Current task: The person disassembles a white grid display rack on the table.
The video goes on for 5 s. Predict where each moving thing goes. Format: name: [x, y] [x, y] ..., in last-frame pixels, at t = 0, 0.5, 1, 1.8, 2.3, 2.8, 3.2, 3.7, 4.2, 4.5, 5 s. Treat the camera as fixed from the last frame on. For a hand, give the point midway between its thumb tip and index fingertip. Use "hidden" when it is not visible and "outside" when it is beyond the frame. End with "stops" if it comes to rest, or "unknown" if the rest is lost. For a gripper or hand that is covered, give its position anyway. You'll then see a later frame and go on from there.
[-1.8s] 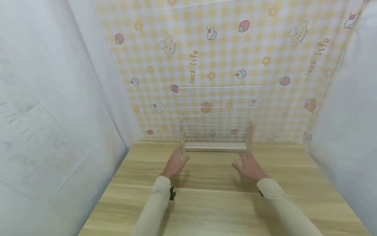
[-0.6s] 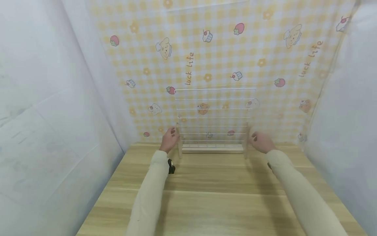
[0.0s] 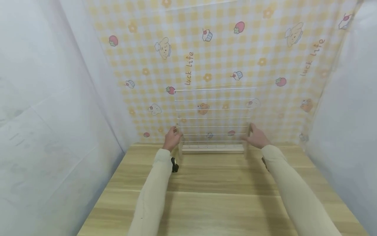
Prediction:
white wire grid panel: [214, 121] [212, 123] [209, 129] [204, 134] [204, 135] [204, 135] [204, 135] [203, 130] [204, 127] [204, 123] [203, 116]
wooden rack stand: [213, 149] [212, 152] [210, 158] [206, 164] stops
left hand: [176, 129] [175, 130] [171, 142] [170, 153] stops
right hand: [244, 130] [243, 130] [241, 132] [228, 130] [207, 128] [204, 127] [204, 126] [203, 122] [204, 118] [203, 115] [203, 107]

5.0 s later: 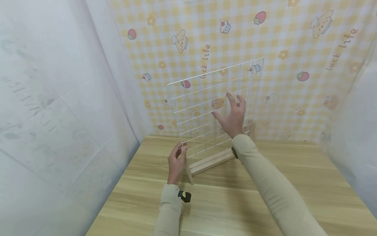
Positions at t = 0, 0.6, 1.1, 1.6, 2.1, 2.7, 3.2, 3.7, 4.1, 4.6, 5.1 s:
white wire grid panel: [218, 111] [218, 102] [223, 92] [244, 103] [266, 122] [268, 142] [269, 153] [269, 157] [268, 160] [267, 164] [266, 166]
wooden rack stand: [219, 159] [219, 159] [220, 159] [220, 159] [215, 159] [213, 160] [211, 161] [208, 161] stops
left hand: [184, 146] [184, 146] [184, 146] [184, 150] [183, 152] [182, 157] [181, 162] [181, 165] [182, 167] [185, 170] [190, 173]
right hand: [218, 102] [217, 93] [225, 83] [246, 93] [267, 109] [268, 129] [266, 139] [263, 142] [261, 146] [258, 150] [257, 152]

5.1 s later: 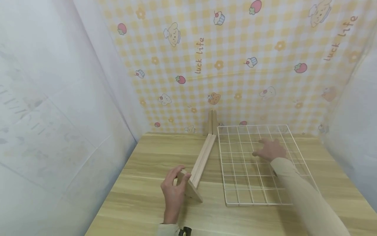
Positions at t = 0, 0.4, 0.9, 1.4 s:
left hand: [186, 172] [193, 173] [199, 173] [204, 172]

